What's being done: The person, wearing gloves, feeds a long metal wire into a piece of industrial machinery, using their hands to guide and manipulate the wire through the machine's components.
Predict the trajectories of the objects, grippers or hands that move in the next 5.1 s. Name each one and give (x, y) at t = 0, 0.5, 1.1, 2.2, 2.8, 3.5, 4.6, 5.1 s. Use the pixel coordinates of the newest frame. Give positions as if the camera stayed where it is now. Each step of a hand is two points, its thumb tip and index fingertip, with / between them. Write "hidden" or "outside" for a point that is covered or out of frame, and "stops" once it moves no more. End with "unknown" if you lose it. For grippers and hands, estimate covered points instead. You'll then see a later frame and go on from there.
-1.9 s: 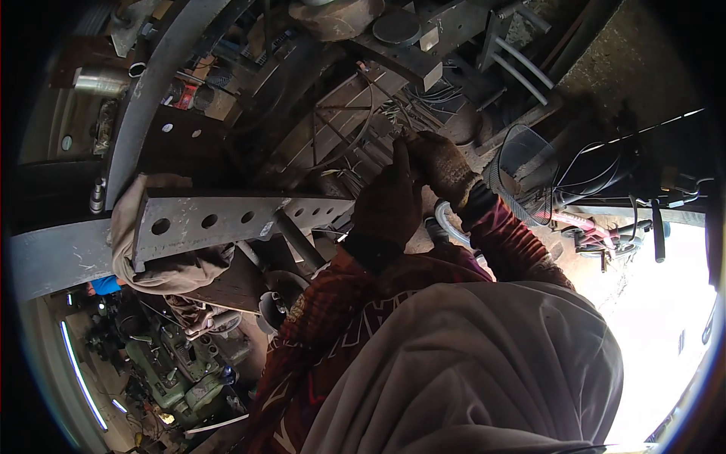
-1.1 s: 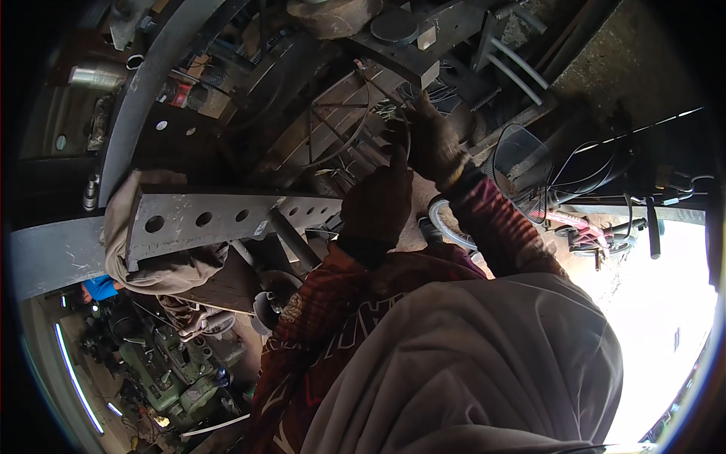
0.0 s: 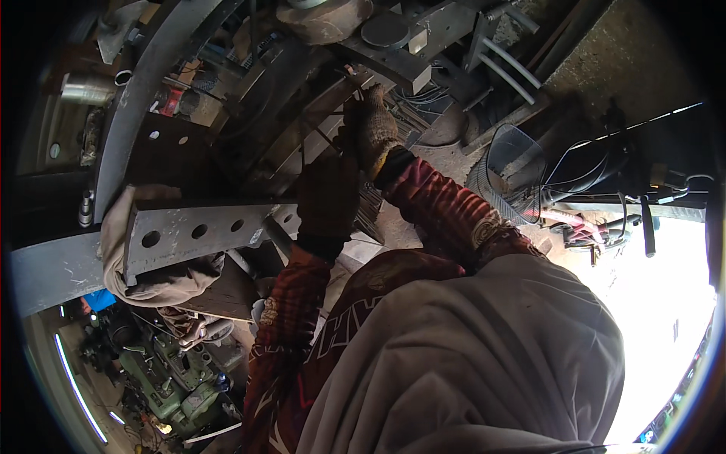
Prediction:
thin bent metal rod: (360, 91) (366, 95) (363, 95) (366, 97) (377, 100) (383, 99) (339, 152) (243, 288)
left hand: (346, 168)/(347, 144) (359, 151)/(351, 118) (371, 138)/(354, 105) (347, 177)/(342, 169) (350, 194)/(349, 179) (376, 187)/(364, 150) (321, 254)/(314, 247) (264, 344)/(264, 336)
right hand: (377, 85)/(346, 107) (372, 97)/(349, 107) (350, 119)/(347, 106) (362, 110)/(365, 123) (369, 119)/(377, 92) (369, 154)/(373, 135) (346, 167)/(337, 160) (314, 246)/(320, 241)

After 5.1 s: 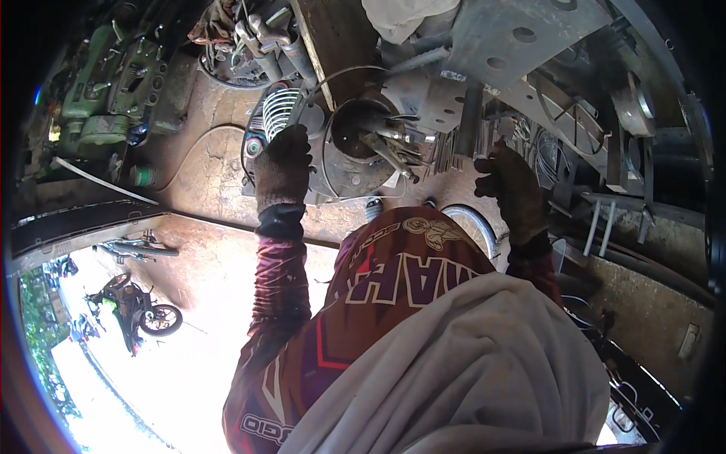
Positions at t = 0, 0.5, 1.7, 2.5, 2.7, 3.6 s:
thin bent metal rod: (335, 75) (394, 120) (537, 166) (537, 166) (537, 166) hidden
thin bent metal rod: hidden hidden hidden (479, 165) (479, 169) (531, 201)
left hand: (302, 136)/(306, 130) (324, 158)/(321, 141) (543, 93)/(553, 82) (561, 104)/(568, 89) (564, 110)/(570, 93) (577, 204)/(581, 167)
right hand: (506, 153)/(492, 150) (482, 196)/(473, 193) (486, 165)/(489, 170) (474, 184)/(476, 188) (471, 190)/(472, 194) (473, 225)/(463, 218)

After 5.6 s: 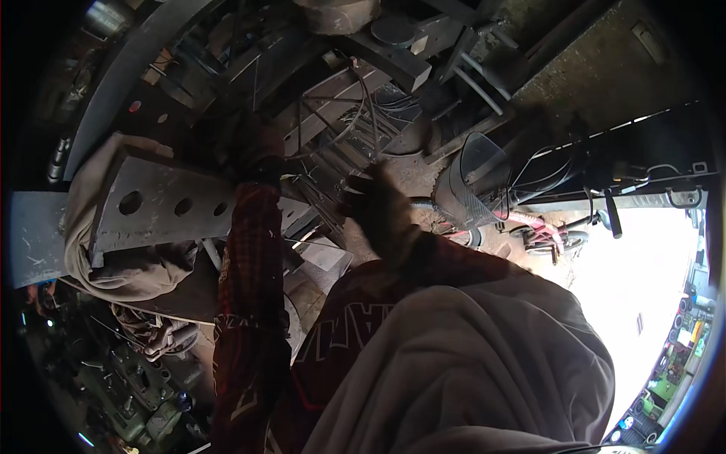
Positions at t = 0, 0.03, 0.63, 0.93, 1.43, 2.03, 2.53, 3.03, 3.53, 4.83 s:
thin bent metal rod: (370, 108) (367, 105) (373, 100) (366, 101) (365, 88) (355, 75) (353, 74) (355, 74) (355, 73) (367, 83)
right hand: (384, 162)/(367, 164) (360, 169)/(348, 168) (384, 160)/(379, 155) (318, 149)/(313, 145) (366, 128)/(356, 125) (335, 140)/(342, 120) (334, 145)/(355, 110) (342, 149)/(343, 127) (338, 134)/(336, 120) (369, 112)/(359, 121)

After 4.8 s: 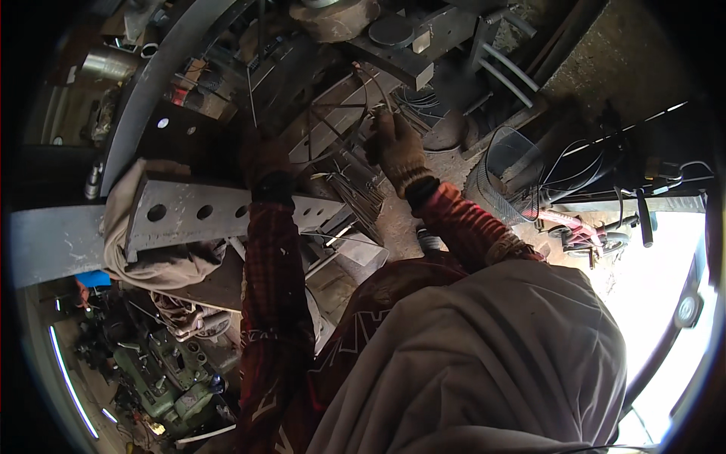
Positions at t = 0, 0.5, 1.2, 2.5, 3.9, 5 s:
thin bent metal rod: (378, 85) (421, 125) (426, 141) (397, 105) (359, 80) (358, 77)
left hand: (274, 127)/(267, 127) (258, 129)/(251, 130) (363, 128)/(345, 115) (415, 178)/(402, 151) (340, 154)/(337, 134) (368, 134)/(353, 138)
right hand: (379, 115)/(373, 123) (432, 194)/(410, 182) (440, 213)/(419, 199) (405, 148)/(406, 138) (388, 76)/(346, 92) (352, 123)/(354, 101)

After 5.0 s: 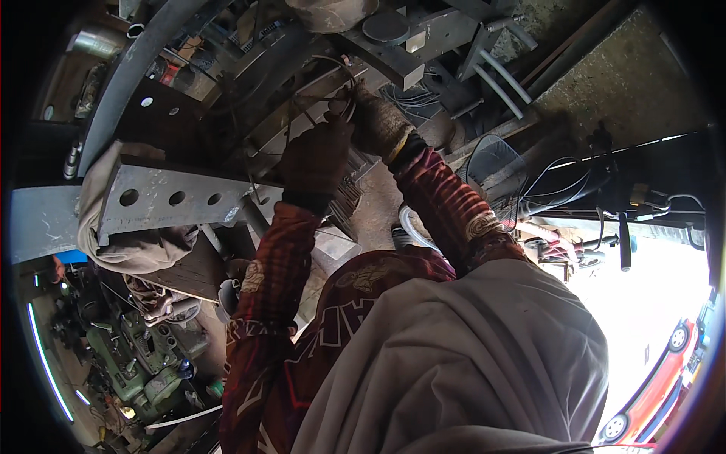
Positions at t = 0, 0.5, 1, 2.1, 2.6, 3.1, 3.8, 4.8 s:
thin bent metal rod: (346, 70) (347, 67) (353, 79) (360, 118) (367, 88) (359, 84) (288, 188) (288, 261)
left hand: (349, 129)/(333, 132) (354, 129)/(335, 127) (318, 159)/(315, 148) (334, 137)/(309, 96) (340, 160)/(340, 141) (343, 160)/(340, 145) (272, 264)/(265, 252) (247, 320)/(229, 325)
right hand: (334, 116)/(339, 94) (342, 119)/(343, 95) (345, 107)/(344, 112) (360, 142)/(356, 144) (348, 131)/(352, 121) (345, 132)/(347, 117) (325, 200)/(312, 193) (299, 172)/(302, 174)

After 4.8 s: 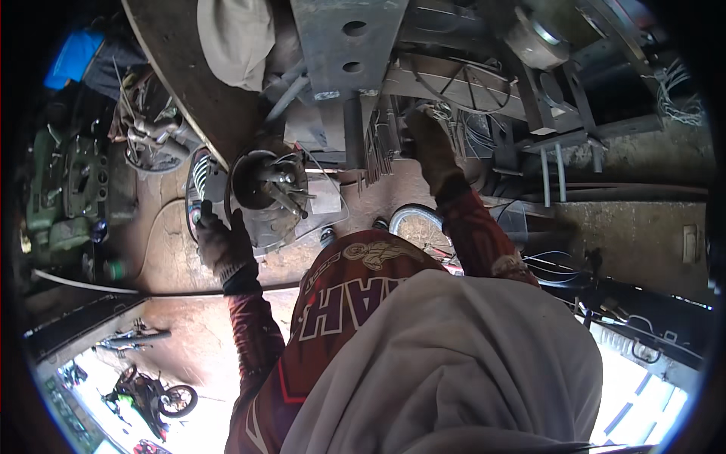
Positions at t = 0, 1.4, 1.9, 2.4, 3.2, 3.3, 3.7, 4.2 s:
thin bent metal rod: hidden (508, 133) (508, 131) (508, 123) (501, 114) (503, 110) (503, 105) (500, 105)
left hand: (235, 212)/(209, 204) (494, 101)/(482, 80) (451, 62)/(445, 43) (454, 64)/(434, 48) (455, 69)/(439, 50) (455, 68)/(438, 52) (453, 62)/(440, 46) (447, 65)/(437, 51)
right hand: (414, 115)/(405, 119) (482, 204)/(496, 176) (497, 195)/(503, 168) (518, 173)/(491, 166) (476, 134)/(466, 130) (453, 114)/(454, 111) (473, 136)/(478, 123) (458, 111)/(458, 102)

